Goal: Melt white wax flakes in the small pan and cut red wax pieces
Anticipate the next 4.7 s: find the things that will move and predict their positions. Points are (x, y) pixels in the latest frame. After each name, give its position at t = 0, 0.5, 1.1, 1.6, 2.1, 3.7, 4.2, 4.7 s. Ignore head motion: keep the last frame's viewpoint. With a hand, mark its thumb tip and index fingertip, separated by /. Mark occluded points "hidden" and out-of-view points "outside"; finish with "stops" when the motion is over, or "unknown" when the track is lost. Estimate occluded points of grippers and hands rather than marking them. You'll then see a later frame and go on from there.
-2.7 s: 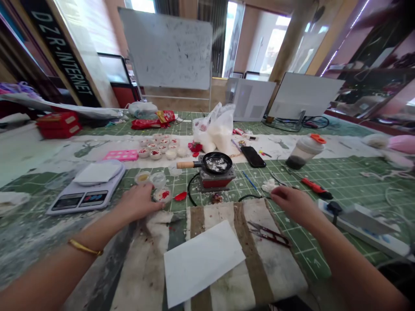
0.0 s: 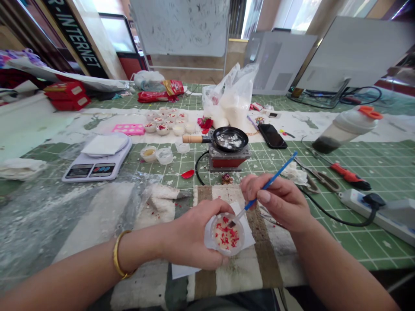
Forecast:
clear cup of white wax with red flecks: (227, 234) (227, 235) (228, 235) (225, 233) (199, 217) (148, 131) stops
blue paintbrush: (263, 188) (263, 189) (262, 191) (266, 192) (263, 174) (256, 175) stops
left hand: (222, 261)/(231, 220) (223, 261)/(231, 220) (223, 263)/(230, 220) (222, 259)/(230, 220) (196, 250)/(203, 203) (155, 128)/(152, 127) (159, 121)/(155, 117) (180, 126)/(177, 121)
right hand: (260, 194)/(252, 198) (259, 195)/(253, 200) (255, 195)/(251, 200) (266, 192)/(258, 196) (258, 175)/(251, 177) (244, 180)/(238, 185) stops

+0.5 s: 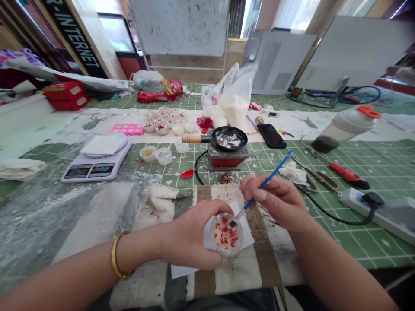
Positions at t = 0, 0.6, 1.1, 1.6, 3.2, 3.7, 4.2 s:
clear cup of white wax with red flecks: (226, 234) (227, 235) (224, 232) (199, 216) (147, 131) stops
blue paintbrush: (261, 188) (261, 190) (264, 191) (262, 173) (255, 174) stops
left hand: (222, 260)/(231, 220) (222, 262)/(229, 220) (221, 258)/(229, 220) (195, 250)/(202, 202) (154, 128)/(152, 127) (158, 121)/(154, 117) (180, 126)/(177, 121)
right hand: (258, 194)/(252, 200) (254, 194)/(250, 199) (265, 192)/(256, 195) (257, 174)/(250, 177) (243, 180)/(237, 185) stops

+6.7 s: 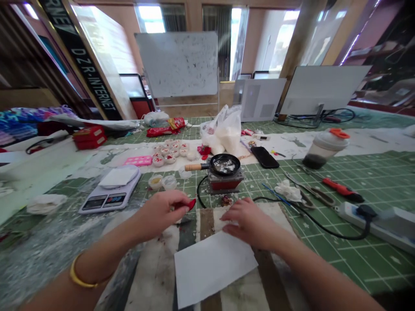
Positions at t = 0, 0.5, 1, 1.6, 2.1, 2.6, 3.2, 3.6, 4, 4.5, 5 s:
white paper sheet: (215, 266) (214, 236) (217, 232) (210, 224) stops
red petal-shaped piece: (192, 204) (204, 200) (207, 221) (203, 221) (199, 213) (205, 216) (211, 221) (212, 219) (214, 220) (216, 224) (215, 225)
dark thread snips: hidden hidden hidden (278, 236) (232, 203) (226, 214) (230, 217) (232, 213) (232, 218) (232, 218) (236, 218)
left hand: (188, 205)/(191, 208) (206, 203)/(204, 203) (206, 219)/(209, 217) (199, 218)/(202, 217) (199, 218)/(197, 216) unknown
right hand: (229, 225)/(227, 224) (226, 218)/(227, 219) (222, 213)/(220, 210) (287, 244)/(283, 242) (233, 209)/(239, 214) (218, 220)/(219, 219) (217, 223)/(216, 228) (217, 221)/(217, 226) (216, 225)/(216, 229) (216, 228)/(219, 228) (219, 227)/(220, 228)

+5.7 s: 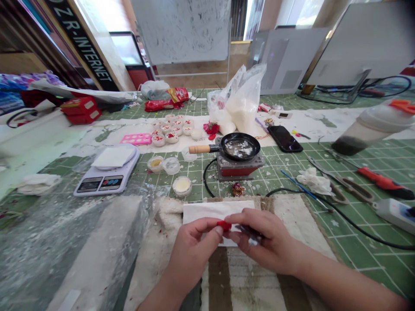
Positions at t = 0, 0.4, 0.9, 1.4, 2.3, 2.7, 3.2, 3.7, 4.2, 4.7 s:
dark thread snips: (250, 232) (249, 233) (249, 245) (247, 230) (238, 227) (232, 230) (233, 227) stops
left hand: (224, 228)/(230, 223) (226, 230)/(230, 232) (226, 230)/(228, 233) (227, 232)/(229, 221) (225, 231)/(224, 226) stops
right hand: (238, 239)/(227, 224) (242, 236)/(231, 232) (244, 242)/(229, 230) (240, 239)/(233, 233) (231, 241)/(242, 235) (227, 244)/(240, 240) (228, 239)/(238, 241) (227, 238)/(238, 239) stops

